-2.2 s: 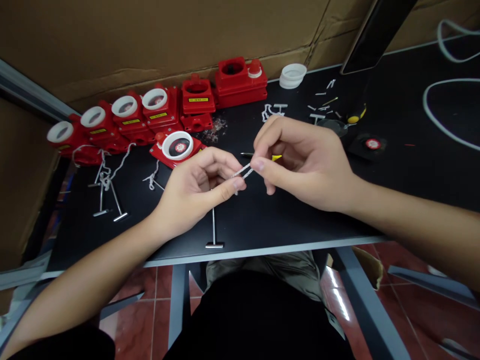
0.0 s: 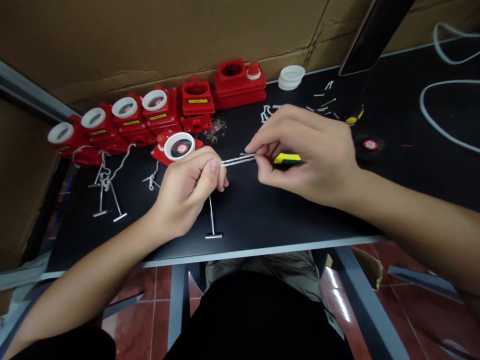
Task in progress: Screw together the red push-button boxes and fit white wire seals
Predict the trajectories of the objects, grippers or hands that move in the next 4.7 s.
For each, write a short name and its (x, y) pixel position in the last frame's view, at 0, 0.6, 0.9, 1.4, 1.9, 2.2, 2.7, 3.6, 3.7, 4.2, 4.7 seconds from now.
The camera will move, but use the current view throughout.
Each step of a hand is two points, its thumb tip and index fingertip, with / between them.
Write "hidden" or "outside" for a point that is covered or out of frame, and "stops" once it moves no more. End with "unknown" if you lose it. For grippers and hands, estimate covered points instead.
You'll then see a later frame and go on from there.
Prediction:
white cord: (238, 160) (249, 159) (233, 161) (246, 184) (238, 170) (239, 172) (242, 181) (236, 175) (234, 173) stops
left hand: (229, 155)/(220, 192) (247, 176)/(241, 184) (238, 167)/(241, 167) (248, 188)/(246, 194) (257, 180)/(241, 184) (260, 182)/(238, 185) (252, 187)/(240, 191) (257, 184)/(240, 186) (256, 180)/(239, 185) (255, 177)/(237, 187) (242, 173)/(233, 181)
right hand: (257, 158)/(247, 164) (257, 149)/(260, 149) (246, 173)/(272, 179) (254, 182)/(278, 197) (240, 191)/(243, 182) (240, 193)/(249, 187) (238, 190)/(250, 183) (235, 191)/(243, 181) (233, 193)/(241, 180) (227, 190)/(245, 185) (227, 185)/(241, 181)

